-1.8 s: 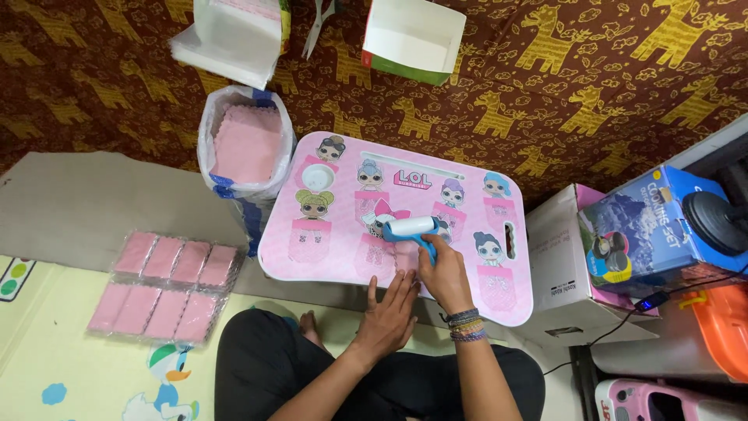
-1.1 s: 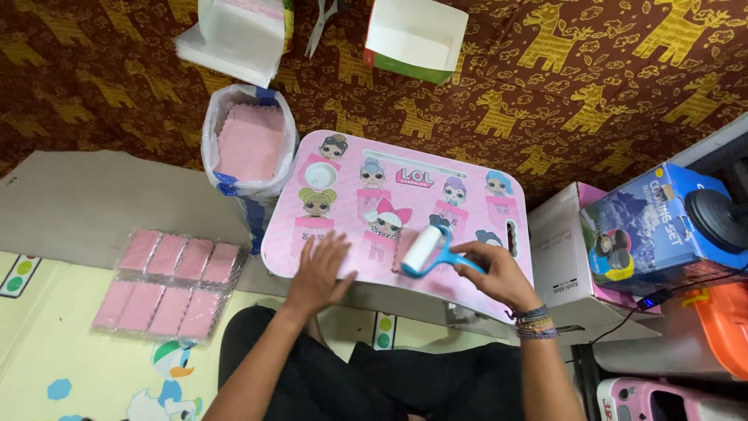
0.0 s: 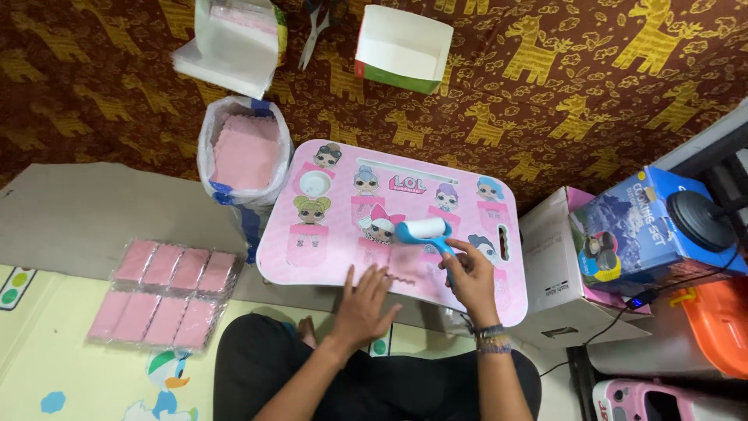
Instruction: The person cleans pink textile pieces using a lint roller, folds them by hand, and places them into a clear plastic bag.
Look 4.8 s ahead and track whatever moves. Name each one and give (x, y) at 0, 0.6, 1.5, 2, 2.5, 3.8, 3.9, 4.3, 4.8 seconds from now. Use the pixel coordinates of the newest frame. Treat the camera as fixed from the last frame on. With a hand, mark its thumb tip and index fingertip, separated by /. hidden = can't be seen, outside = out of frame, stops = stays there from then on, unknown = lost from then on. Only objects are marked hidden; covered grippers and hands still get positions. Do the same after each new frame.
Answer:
blue and white lint roller: (429, 236) (429, 267) (425, 254) (417, 237) (422, 252) (415, 233) (411, 229) (426, 255) (435, 280)
pink scalloped cloth piece: (404, 262) (404, 262) (412, 270) (408, 254) (408, 266) (409, 253) (407, 252) (417, 250) (417, 250)
left hand: (398, 306)/(389, 276) (394, 323)/(393, 303) (429, 317)/(425, 279) (427, 316)/(422, 278) (427, 319)/(423, 279) (424, 320)/(423, 285) (423, 320)/(422, 285) (401, 315)/(396, 282) (393, 289)/(387, 249)
right hand: (443, 256)/(443, 242) (439, 286)/(443, 272) (435, 268)/(437, 258) (424, 252)/(425, 240) (432, 269)/(433, 258) (421, 245)/(423, 234) (419, 243)/(421, 232) (438, 274)/(440, 260) (450, 303)/(450, 287)

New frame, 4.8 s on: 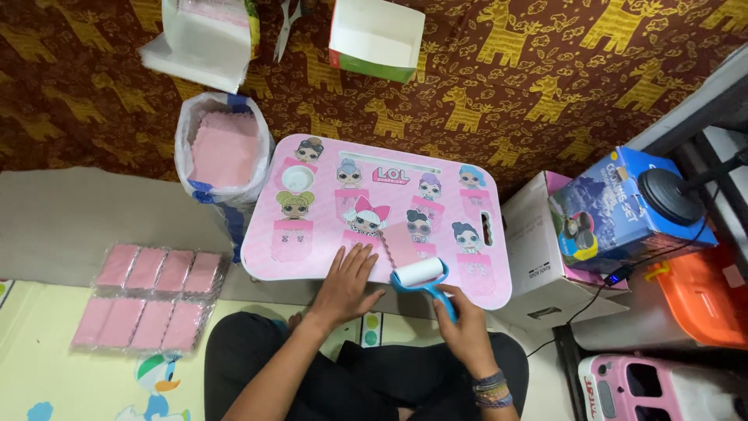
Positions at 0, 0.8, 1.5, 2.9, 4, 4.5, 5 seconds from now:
blue and white lint roller: (423, 282) (431, 221) (460, 74) (391, 80) stops
small clear plastic bag: hidden hidden hidden hidden (213, 72) (371, 313) (382, 304)
left hand: (381, 292)/(373, 253) (369, 277)/(361, 254) (362, 245)/(363, 237) (313, 215)/(312, 199) (235, 101)/(229, 101) (370, 317)/(370, 317) (364, 290)/(365, 290)
right hand: (437, 303)/(437, 288) (439, 230)/(438, 224) (447, 117)/(441, 98) (438, 261)/(440, 254) (436, 260)/(442, 249) (425, 279)/(424, 262) (413, 301)/(411, 270)

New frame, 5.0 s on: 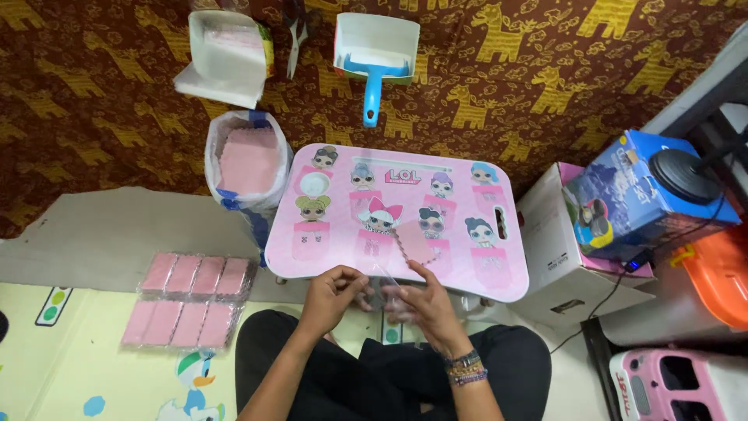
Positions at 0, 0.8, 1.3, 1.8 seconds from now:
pink scalloped cloth piece: (414, 243) (414, 243) (412, 246) (414, 279)
small clear plastic bag: (381, 292) (393, 308) (387, 288) (392, 276)
left hand: (363, 280)/(365, 280) (381, 300)/(378, 276) (368, 282)/(363, 262) (376, 273)/(371, 253)
right hand: (409, 288)/(409, 260) (406, 289)/(419, 256) (387, 261)/(410, 225) (418, 299)/(419, 281)

